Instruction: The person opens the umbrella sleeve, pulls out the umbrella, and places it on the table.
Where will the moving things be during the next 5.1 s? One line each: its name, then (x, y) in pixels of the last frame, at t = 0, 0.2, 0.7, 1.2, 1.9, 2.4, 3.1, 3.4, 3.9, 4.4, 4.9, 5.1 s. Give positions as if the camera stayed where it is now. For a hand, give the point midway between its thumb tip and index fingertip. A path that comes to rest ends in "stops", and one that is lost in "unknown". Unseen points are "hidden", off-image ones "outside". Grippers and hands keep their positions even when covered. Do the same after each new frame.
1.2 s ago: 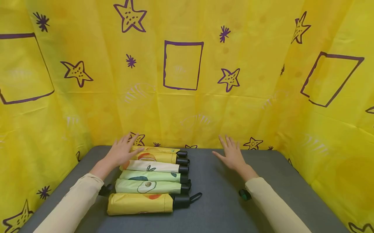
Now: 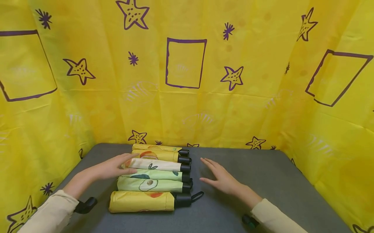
left hand: (134, 163) (132, 167) (126, 180) (122, 187) (120, 198) (119, 201) (118, 203) stops
right hand: (198, 169) (196, 173) (191, 183) (188, 190) (184, 197) (182, 199) (181, 202) (180, 203) stops

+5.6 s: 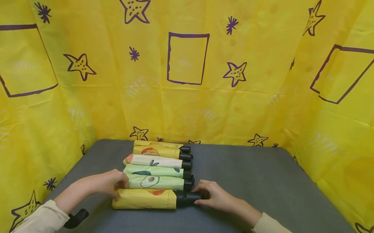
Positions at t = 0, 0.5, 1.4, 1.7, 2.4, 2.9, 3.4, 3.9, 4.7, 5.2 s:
black folded umbrella with yellow tip: (187, 199) (188, 199) (190, 198) (192, 198) (197, 198) (200, 198) (203, 198) (209, 194) (222, 190) (229, 188)
right hand: (191, 201) (192, 201) (195, 201) (201, 200) (211, 200) (219, 199) (226, 197) (235, 190) (252, 180) (260, 178)

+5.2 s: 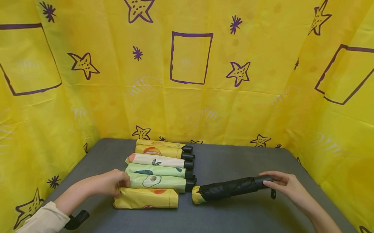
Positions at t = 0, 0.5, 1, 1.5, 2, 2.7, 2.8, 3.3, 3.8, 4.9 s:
black folded umbrella with yellow tip: (231, 189) (238, 187) (239, 190) (239, 194) (239, 197) (238, 198) (238, 197) (241, 197) stops
left hand: (118, 196) (118, 196) (119, 196) (119, 195) (119, 196) (119, 196) (120, 196) (121, 195) (124, 187) (126, 180)
right hand: (263, 179) (270, 179) (271, 183) (270, 190) (268, 198) (265, 197) (263, 195) (251, 185) (233, 182) (205, 187)

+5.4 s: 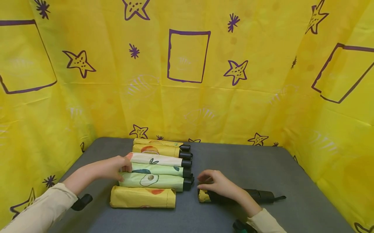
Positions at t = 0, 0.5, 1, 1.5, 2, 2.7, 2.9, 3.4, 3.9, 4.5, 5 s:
right hand: (195, 185) (188, 182) (184, 183) (183, 187) (181, 188) (182, 188) (183, 187) (185, 188) (185, 187) (185, 186) (188, 185)

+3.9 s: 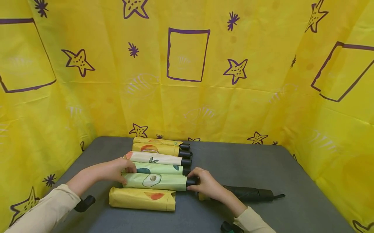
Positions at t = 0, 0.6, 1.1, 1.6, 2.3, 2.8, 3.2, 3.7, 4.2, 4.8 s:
black folded umbrella with yellow patterned tip: (192, 181) (192, 181) (192, 179) (196, 176) (200, 174) (204, 174) (207, 174) (208, 174) (210, 173) (214, 173)
right hand: (185, 185) (185, 185) (187, 184) (194, 180) (206, 176) (214, 174) (218, 174) (223, 173) (230, 170) (238, 165)

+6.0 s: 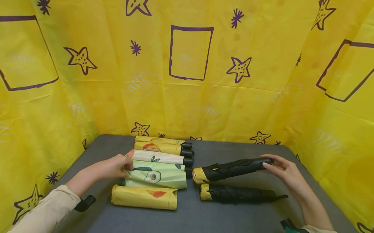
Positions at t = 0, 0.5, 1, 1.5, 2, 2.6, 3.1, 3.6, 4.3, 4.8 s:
black folded umbrella with yellow patterned tip: (232, 169) (234, 171) (235, 172) (235, 174) (236, 175) (236, 180) stops
left hand: (127, 178) (127, 178) (127, 178) (127, 179) (127, 179) (127, 179) (127, 179) (127, 179) (129, 175) (131, 169)
right hand: (263, 161) (265, 164) (264, 166) (264, 168) (261, 174) (262, 185) (263, 187) (260, 184) (246, 168) (225, 167)

